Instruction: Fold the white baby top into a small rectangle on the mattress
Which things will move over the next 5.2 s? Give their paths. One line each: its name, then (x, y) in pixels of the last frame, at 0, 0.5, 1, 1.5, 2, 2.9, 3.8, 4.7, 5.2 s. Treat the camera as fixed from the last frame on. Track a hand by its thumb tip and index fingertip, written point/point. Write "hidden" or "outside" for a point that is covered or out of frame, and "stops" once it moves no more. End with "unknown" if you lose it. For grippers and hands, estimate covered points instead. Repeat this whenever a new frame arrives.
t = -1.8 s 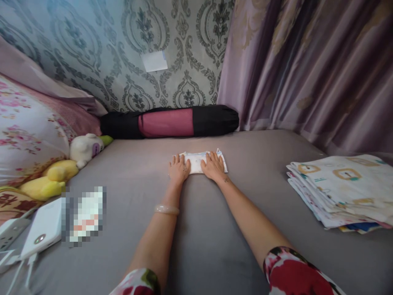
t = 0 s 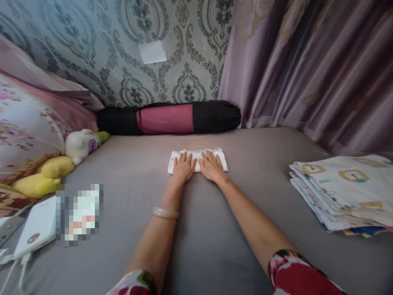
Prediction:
left hand: (195, 159)/(192, 154) (195, 160)/(193, 155) (193, 161)/(197, 155) (174, 159)/(175, 155) (173, 160)/(174, 156) (165, 160)/(169, 156) (161, 158)/(165, 152) (181, 161)/(185, 152) (184, 161)/(188, 154)
right hand: (200, 159)/(203, 153) (200, 159)/(202, 153) (198, 162)/(197, 155) (189, 158)/(191, 151) (189, 160)/(191, 154) (178, 159)/(182, 151) (167, 162)/(169, 154) (185, 161)/(184, 155) (189, 159)/(189, 153)

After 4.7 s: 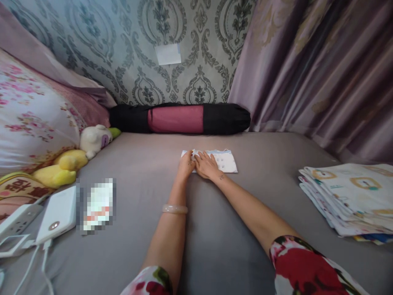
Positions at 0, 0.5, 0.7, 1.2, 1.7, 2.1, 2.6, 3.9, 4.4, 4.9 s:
white baby top: (209, 161) (209, 161) (209, 161) (209, 161) (209, 161) (209, 161) (209, 161) (207, 161) (211, 159) (217, 171)
left hand: (191, 160)/(195, 152) (194, 160)/(198, 153) (202, 159)/(202, 155) (204, 160)/(205, 157) (204, 159)/(203, 156) (203, 158)/(202, 155) (198, 158)/(196, 153) (191, 155)/(190, 153) (189, 148)/(189, 146) (187, 166)/(191, 164)
right hand: (196, 161)/(195, 155) (200, 158)/(199, 153) (206, 158)/(206, 153) (207, 160)/(207, 154) (214, 160)/(214, 153) (214, 159)/(215, 153) (219, 158)/(222, 151) (221, 156)/(221, 152) (231, 150)/(227, 145) (245, 171)/(238, 169)

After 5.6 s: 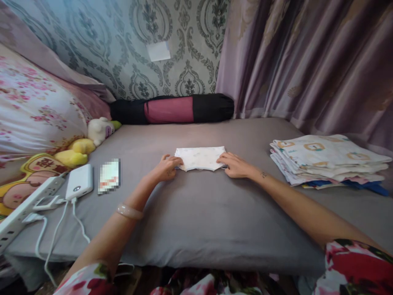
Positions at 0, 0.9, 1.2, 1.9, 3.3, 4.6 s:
left hand: (172, 169)/(183, 165) (199, 157)/(199, 150) (199, 157)/(199, 150) (198, 158)/(197, 149) (186, 157)/(185, 151) (178, 155)/(180, 149)
right hand: (227, 168)/(216, 164) (201, 158)/(200, 149) (201, 158)/(199, 150) (202, 158)/(200, 149) (213, 156)/(214, 149) (196, 156)/(195, 148)

